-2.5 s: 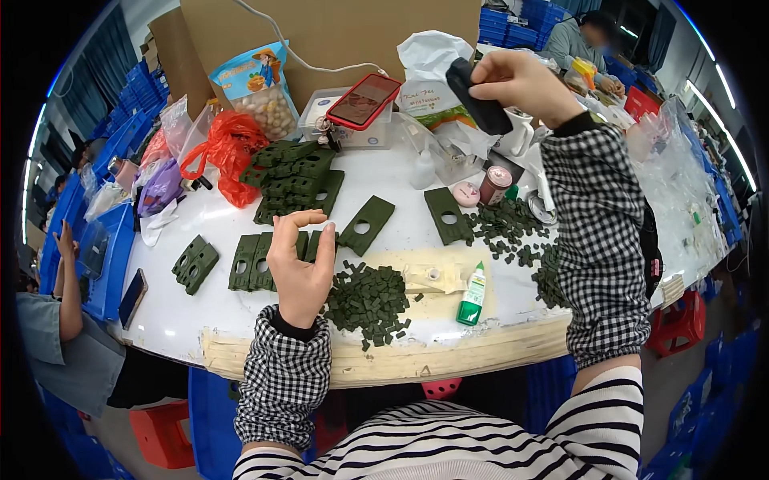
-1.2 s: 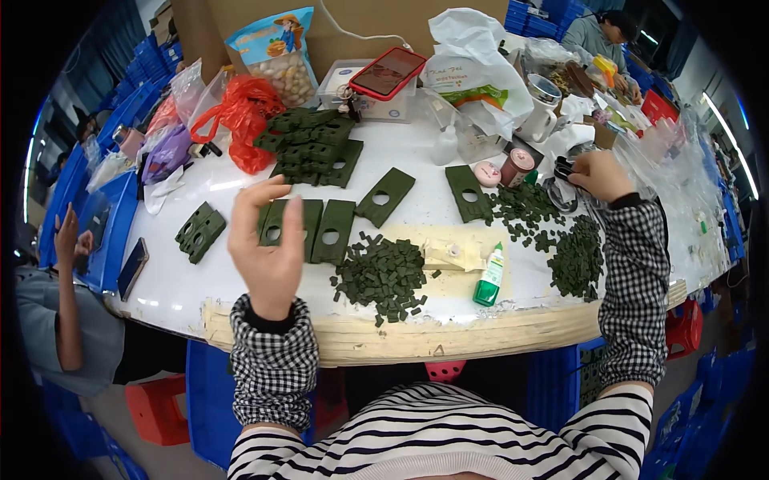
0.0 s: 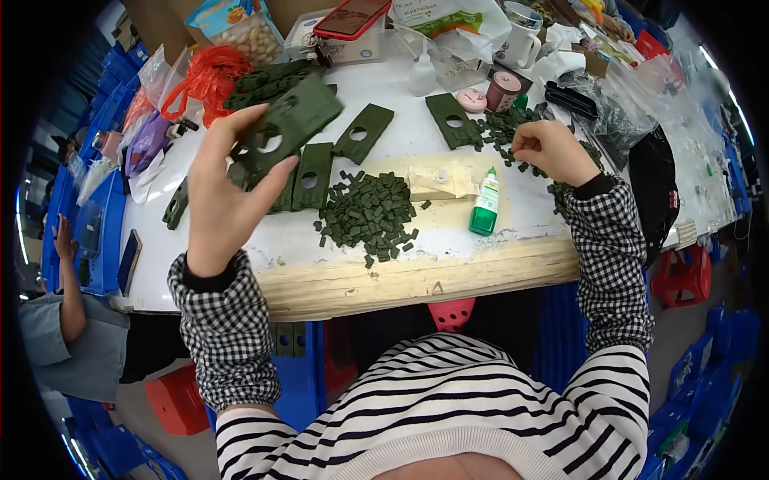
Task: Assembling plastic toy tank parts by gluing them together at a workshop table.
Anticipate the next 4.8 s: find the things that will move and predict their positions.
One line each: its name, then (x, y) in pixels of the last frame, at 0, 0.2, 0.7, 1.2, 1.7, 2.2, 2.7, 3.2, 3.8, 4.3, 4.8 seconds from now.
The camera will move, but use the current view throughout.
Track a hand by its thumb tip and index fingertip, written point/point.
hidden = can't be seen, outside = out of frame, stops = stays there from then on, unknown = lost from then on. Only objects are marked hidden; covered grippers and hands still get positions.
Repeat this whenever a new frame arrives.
green plastic tank hull: (284, 130) (395, 92) (390, 103) (393, 108) (399, 111) (419, 130) (420, 131) stops
small green plastic hatch piece: hidden hidden hidden hidden (474, 80) (464, 99) (467, 105) (475, 96) (460, 111) (450, 120) (448, 119)
left hand: (284, 161)/(264, 111) (381, 121)/(376, 66) (386, 131)/(375, 86) (388, 134)/(379, 89) (395, 146)/(379, 96) (406, 168)/(401, 113) (409, 167)/(402, 114) (409, 167)/(401, 114) (413, 168)/(407, 114) (415, 168)/(413, 114) (417, 171)/(414, 115)
right hand: (520, 155)/(521, 149) (515, 157)/(516, 150) (514, 157)/(516, 153) (520, 138)/(526, 132) (485, 84)/(472, 72) (476, 103)/(463, 94) (474, 107)/(466, 112) (482, 101)/(471, 89) (470, 117)/(462, 107) (456, 124)/(456, 119) (454, 124)/(456, 123)

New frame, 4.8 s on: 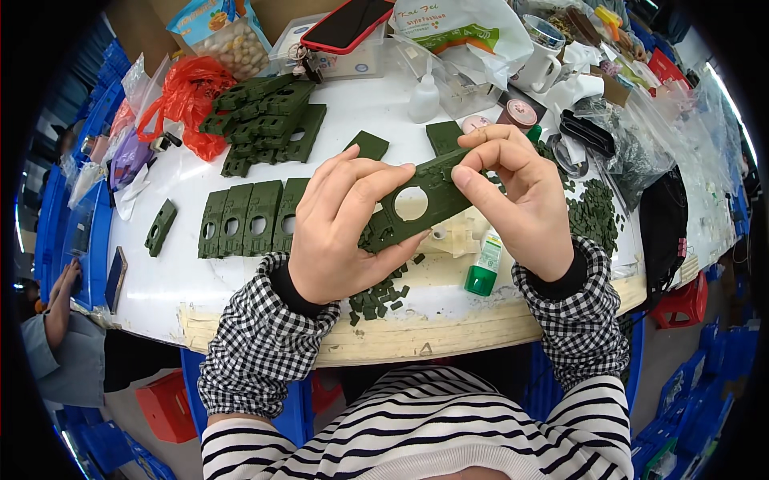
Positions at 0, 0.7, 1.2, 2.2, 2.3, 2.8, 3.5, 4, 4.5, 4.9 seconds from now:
green plastic tank hull: (419, 199) (423, 202) (425, 201) (380, 137) (381, 132) (395, 166) (446, 256) stops
small green plastic cover piece: hidden hidden hidden hidden hidden (497, 173) (433, 228) (431, 228) (429, 226) hidden
left hand: (411, 227)/(410, 168) (413, 229)/(412, 175) (414, 228)/(414, 174) (379, 168)/(333, 112) (376, 159)/(336, 112) (371, 168)/(362, 104) (438, 267)/(449, 182) (440, 270)/(450, 184) (439, 271)/(447, 182) (439, 272)/(443, 181)
right hand: (458, 179)/(461, 174) (458, 179)/(467, 176) (460, 177)/(474, 173) (409, 300)/(405, 290) (402, 296)/(403, 288) (491, 193)/(497, 172) (443, 239)/(448, 230) (440, 239)/(449, 233) (439, 238)/(451, 231) (436, 239)/(453, 228)

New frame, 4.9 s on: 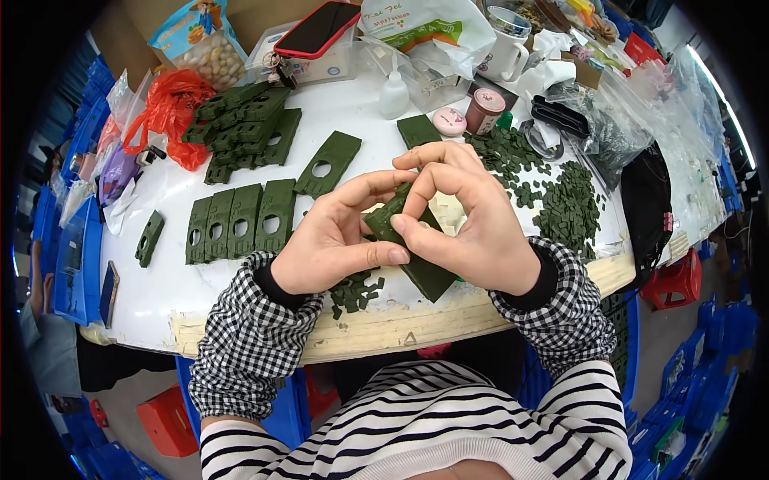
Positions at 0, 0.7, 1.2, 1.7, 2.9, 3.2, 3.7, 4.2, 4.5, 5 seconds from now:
green plastic tank hull: (415, 245) (353, 292) (341, 183) (337, 178) (348, 173) (352, 173) (340, 167) (341, 163) stops
small green plastic tab piece: hidden hidden hidden hidden hidden (525, 127) (436, 159) (418, 183) (414, 192) (406, 205)
left hand: (407, 259)/(409, 172) (359, 235)/(399, 171) (365, 196)/(383, 154) (362, 205)/(366, 147) (364, 195)/(374, 141) (373, 199)/(380, 136) (365, 189)/(365, 129) (366, 184)/(362, 127) (370, 187)/(365, 129) (374, 192)/(369, 130)
right hand: (402, 227)/(419, 215) (404, 294)/(361, 205) (402, 236)/(409, 160) (453, 191)/(459, 139) (556, 173)/(567, 171) (531, 129)/(542, 126) (445, 167)/(438, 155) (426, 187)/(419, 174) (420, 193)/(420, 185) (417, 205)/(421, 196)

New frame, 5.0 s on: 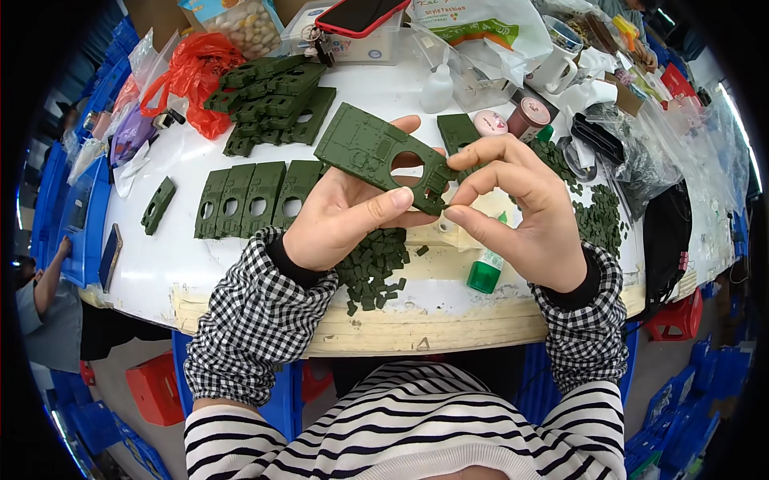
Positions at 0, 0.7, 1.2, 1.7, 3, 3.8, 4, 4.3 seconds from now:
green plastic tank hull: (386, 157) (393, 164) (393, 166) (393, 166) (394, 167) (450, 195) (446, 181) (401, 180)
left hand: (413, 191)/(411, 122) (420, 201)/(422, 131) (424, 205)/(424, 132) (425, 204)/(425, 133) (424, 201)/(423, 135) (434, 219)/(445, 179) (450, 244)/(430, 137) (390, 227)/(366, 126)
right hand: (455, 210)/(461, 202) (450, 217)/(457, 209) (452, 217)/(459, 209) (452, 218)/(461, 207) (457, 201)/(465, 188) (485, 157)/(471, 139) (489, 153)/(479, 135) (477, 168)/(472, 133)

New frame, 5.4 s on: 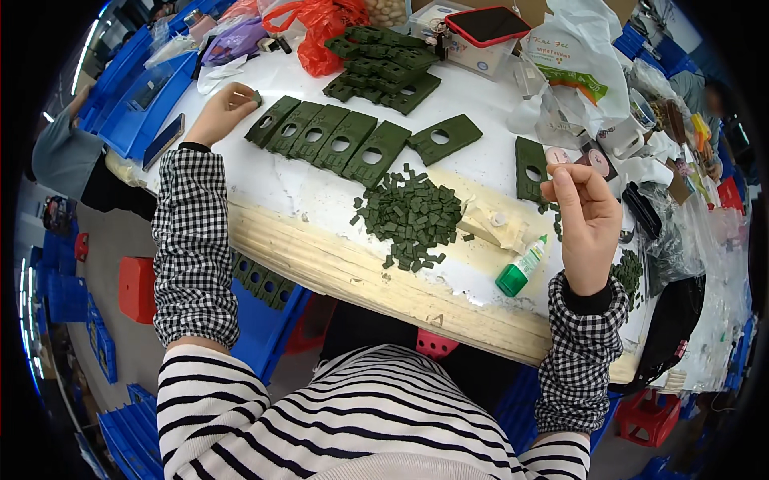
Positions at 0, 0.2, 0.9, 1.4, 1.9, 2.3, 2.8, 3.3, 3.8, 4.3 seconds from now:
green plastic tank hull: (254, 100) (237, 112) (497, 105) (524, 160) (517, 162) stops
small green plastic hatch piece: hidden hidden hidden hidden hidden (593, 174) hidden hidden hidden (555, 174)
left hand: (253, 108)/(248, 94) (235, 118)/(225, 90) (389, 127)/(413, 71) (471, 188)/(495, 138) (468, 190)/(495, 139) (469, 197)/(496, 144) stops
right hand: (556, 176)/(549, 171) (565, 173)/(558, 168) (591, 206)/(595, 202) (578, 215)/(580, 209) (578, 210)/(579, 207) (597, 185)/(597, 181) (568, 199)/(570, 193) (537, 313)/(524, 313) (547, 212)/(542, 193) (558, 181)/(557, 164)

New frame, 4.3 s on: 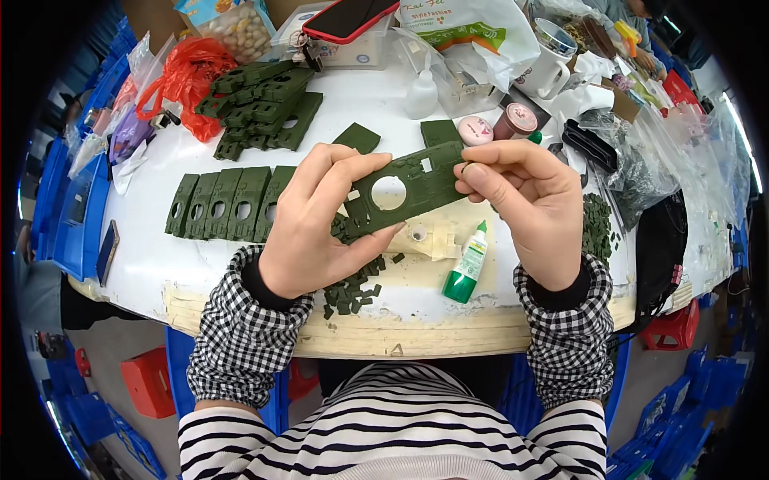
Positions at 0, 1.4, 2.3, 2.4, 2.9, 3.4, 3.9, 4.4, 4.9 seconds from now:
green plastic tank hull: (404, 187) (404, 189) (412, 198) (412, 201) (414, 203) (414, 206) (415, 208) (398, 173) (386, 158)
small green plastic hatch piece: (465, 166) (460, 165) (450, 172) (446, 176) hidden hidden hidden hidden hidden
left hand: (383, 222)/(384, 158) (383, 222)/(389, 160) (392, 225)/(396, 165) (393, 228)/(396, 167) (396, 232)/(404, 171) (400, 231)/(406, 176) (397, 233)/(406, 179) (379, 201)/(374, 143) (384, 188)/(356, 122)
right hand: (471, 174)/(464, 153) (470, 174)/(459, 154) (458, 185)/(457, 168) (455, 187)/(453, 174) (452, 188)/(451, 179) (451, 186)/(455, 180) (450, 188)/(461, 184) (466, 176)/(489, 176) (391, 312)/(383, 295)

